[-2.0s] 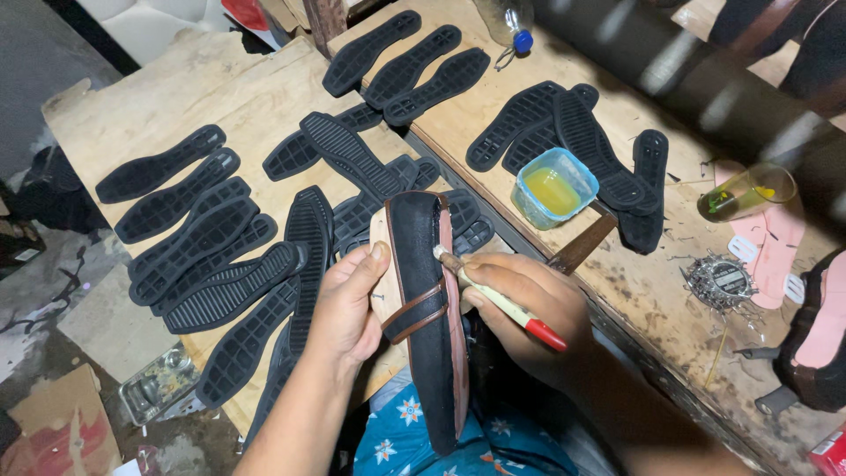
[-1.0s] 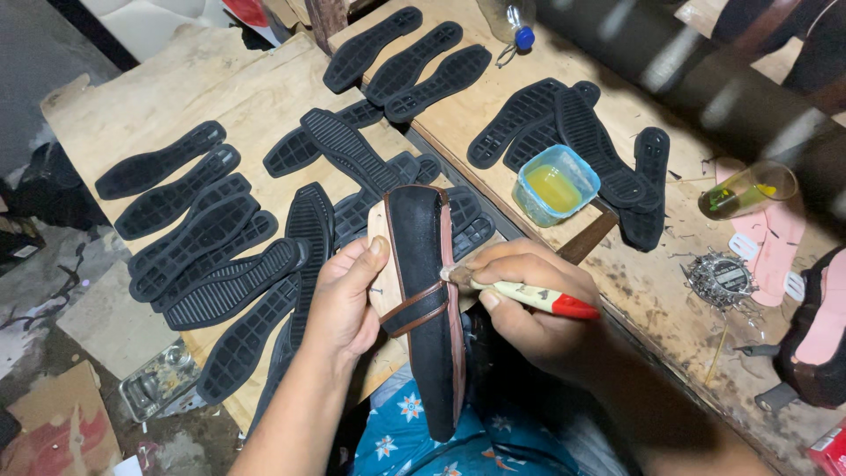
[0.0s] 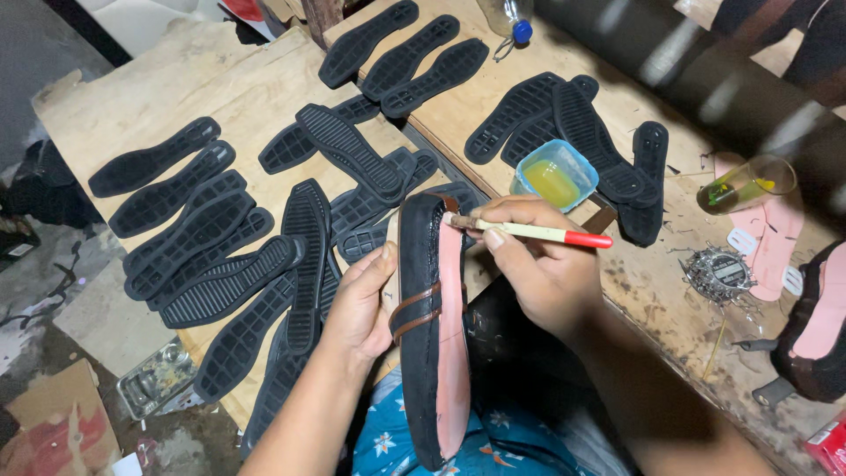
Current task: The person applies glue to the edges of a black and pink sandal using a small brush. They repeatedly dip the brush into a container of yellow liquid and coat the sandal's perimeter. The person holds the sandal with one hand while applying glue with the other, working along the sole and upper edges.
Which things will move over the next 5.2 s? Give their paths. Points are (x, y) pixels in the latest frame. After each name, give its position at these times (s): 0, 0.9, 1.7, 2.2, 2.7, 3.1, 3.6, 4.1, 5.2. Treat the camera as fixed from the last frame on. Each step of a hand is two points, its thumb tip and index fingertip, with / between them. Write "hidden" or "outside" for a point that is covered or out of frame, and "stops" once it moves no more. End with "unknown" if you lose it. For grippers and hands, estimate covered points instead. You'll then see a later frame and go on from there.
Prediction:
black and pink sandal on wooden last: (431, 324) (410, 276) (411, 269) (386, 268) (344, 285) (383, 289) (490, 329) outside outside
small brush with red-tipped cream handle: (526, 230) (462, 377) (479, 359) (509, 223) (456, 262) (435, 245) stops
left hand: (390, 249)/(416, 243) (385, 224)/(432, 192) (382, 220)/(430, 190) (355, 224)/(396, 205) (333, 268)/(367, 247) (371, 289)/(415, 290) (456, 322)/(484, 358) (439, 319)/(479, 334) (436, 315)/(469, 330)
right hand: (494, 243)/(487, 227) (433, 368)/(420, 348) (462, 373)/(445, 359) (488, 250)/(496, 228) (462, 282)/(464, 257) (480, 323)/(471, 240) (591, 390)/(576, 321) outside outside

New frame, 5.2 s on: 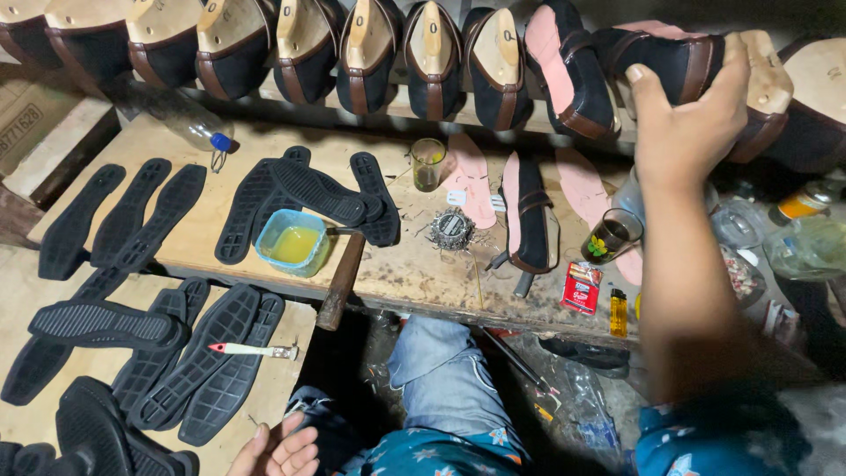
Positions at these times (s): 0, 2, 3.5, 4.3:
black and pink sandal on wooden last: (759, 93) (521, 334) outside (293, 352)
small brush with red-tipped cream handle: (252, 349) (252, 349) (390, 270) hidden
left hand: (266, 406)/(311, 394) (253, 413)/(288, 362) outside/(227, 461) (319, 384)/(367, 372)
right hand: (642, 85)/(730, 35) (536, 305)/(542, 225) (383, 285)/(376, 279) outside

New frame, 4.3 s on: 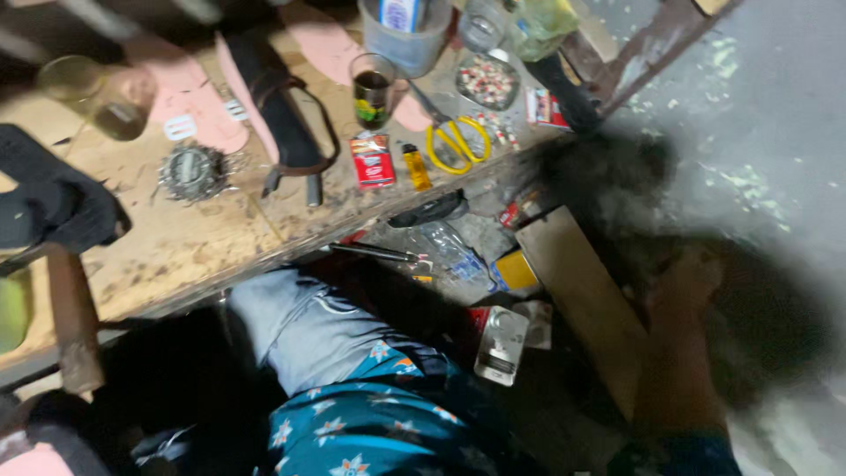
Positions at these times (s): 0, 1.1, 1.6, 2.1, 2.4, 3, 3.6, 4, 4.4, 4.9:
black and pink sandal on wooden last: (46, 443) outside outside outside outside outside stops
small brush with red-tipped cream handle: hidden hidden hidden (222, 383) (263, 324) (313, 321) (355, 318) (304, 295) (102, 332) outside
blue plastic glue container: (11, 311) (11, 311) (11, 311) (11, 311) (11, 311) (11, 311) (11, 311) (11, 311) (11, 311) outside
long plywood board: (588, 304) (552, 254) (382, 258) outside (23, 381) (125, 412) (99, 459) (27, 469) outside outside
wooden-handled hammer: (73, 315) (73, 315) (73, 315) (73, 315) (73, 315) (73, 315) (73, 315) (73, 315) outside outside
left hand: (141, 434)/(206, 375) (240, 468)/(238, 403) (251, 449)/(238, 391) outside/(211, 433) outside/(190, 453) outside outside outside outside outside
right hand: (676, 247)/(674, 251) (533, 275)/(533, 285) (435, 276)/(434, 288) (186, 377)/(196, 381) (250, 342)/(279, 348) (365, 282)/(344, 264) (331, 291)/(336, 304) (300, 315)/(313, 303) (99, 400)/(54, 377) outside

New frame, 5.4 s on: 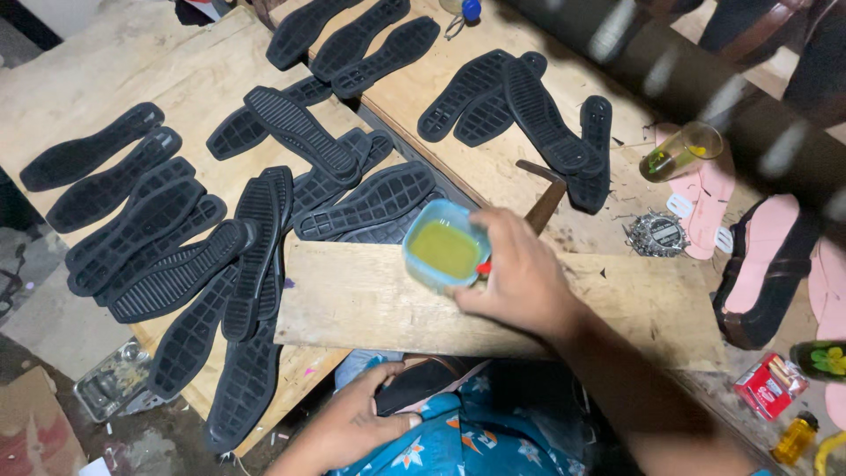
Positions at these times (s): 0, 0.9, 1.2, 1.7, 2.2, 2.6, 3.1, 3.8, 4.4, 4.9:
black and pink sandal on wooden last: (423, 383) (383, 378) (312, 284) (300, 261) (322, 331) (305, 371) (294, 390) (301, 367) (308, 304) (343, 290)
small brush with red-tipped cream handle: (484, 270) (557, 350) (495, 291) (474, 252) (502, 234) (455, 304) (431, 333) (468, 269) (477, 260) (522, 267)
blue plastic glue container: (446, 247) (428, 281) stops
left hand: (413, 410)/(408, 366) (212, 380)/(311, 324) (271, 282)/(329, 233) (266, 281)/(323, 240) (317, 298)/(348, 290) (334, 311)/(402, 302) (301, 325)/(365, 304) (264, 377)/(327, 354) (296, 332)/(304, 274) (334, 308)/(345, 250)
right hand: (459, 289)/(479, 215) (497, 391)/(487, 305) (482, 297)/(462, 273) (458, 269)/(457, 258) (493, 240)/(485, 225) (433, 317)/(437, 297) (408, 346)/(414, 307) (461, 282)/(463, 267) (473, 268)/(474, 257) (522, 249)/(509, 254)

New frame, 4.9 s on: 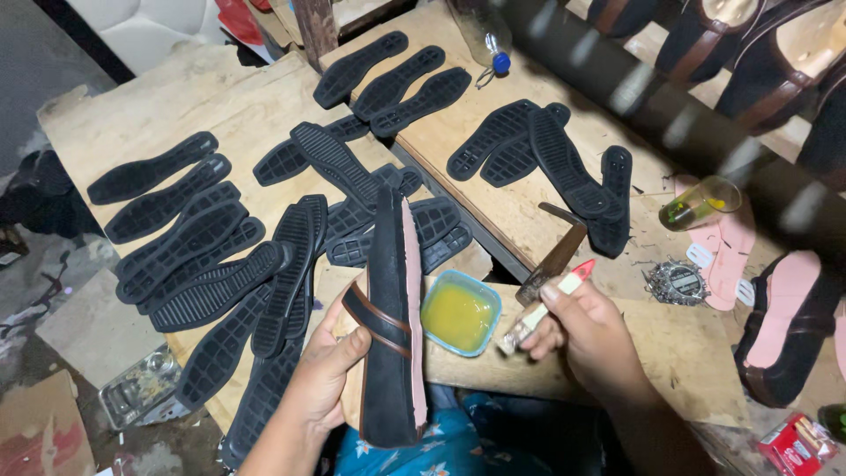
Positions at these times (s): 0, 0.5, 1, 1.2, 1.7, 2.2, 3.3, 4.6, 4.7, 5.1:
black and pink sandal on wooden last: (390, 317) (413, 348) (406, 349) (405, 350) (401, 352) (396, 347) (393, 349) (383, 330) (386, 330) (399, 339)
small brush with red-tipped cream handle: (545, 307) (527, 258) (527, 275) (525, 278) (516, 282) (504, 294) (489, 317) (490, 303) (504, 310) (532, 312)
left hand: (368, 333)/(377, 279) (388, 373)/(400, 306) (382, 384)/(390, 307) (385, 385)/(386, 311) (381, 380)/(385, 311) (380, 373)/(383, 309) (377, 361)/(382, 310) (366, 334)/(373, 299) (368, 332)/(374, 297) (379, 336)/(393, 302)
right hand: (545, 289)/(531, 293) (507, 264)/(502, 248) (508, 277)/(510, 258) (504, 284)/(503, 266) (491, 290)/(497, 269) (482, 300)/(488, 279) (467, 321)/(472, 302) (476, 318)/(479, 305) (493, 321)/(492, 310) (525, 306)/(519, 308)

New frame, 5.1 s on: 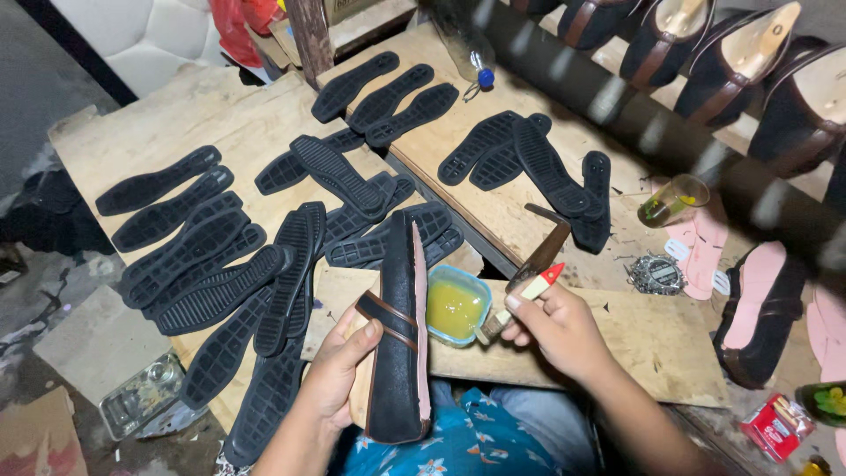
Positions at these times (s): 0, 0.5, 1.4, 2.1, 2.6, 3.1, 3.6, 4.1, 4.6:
small brush with red-tipped cream handle: (521, 301) (488, 257) (494, 261) (484, 273) (481, 285) (477, 297) (476, 317) (489, 283) (484, 284)
right hand: (514, 295)/(509, 299) (479, 259)/(473, 247) (479, 271)/(474, 253) (472, 284)/(468, 265) (466, 295)/(463, 278) (463, 307)/(460, 288) (460, 324)/(459, 305) (474, 292)/(470, 272) (470, 292)/(465, 273)

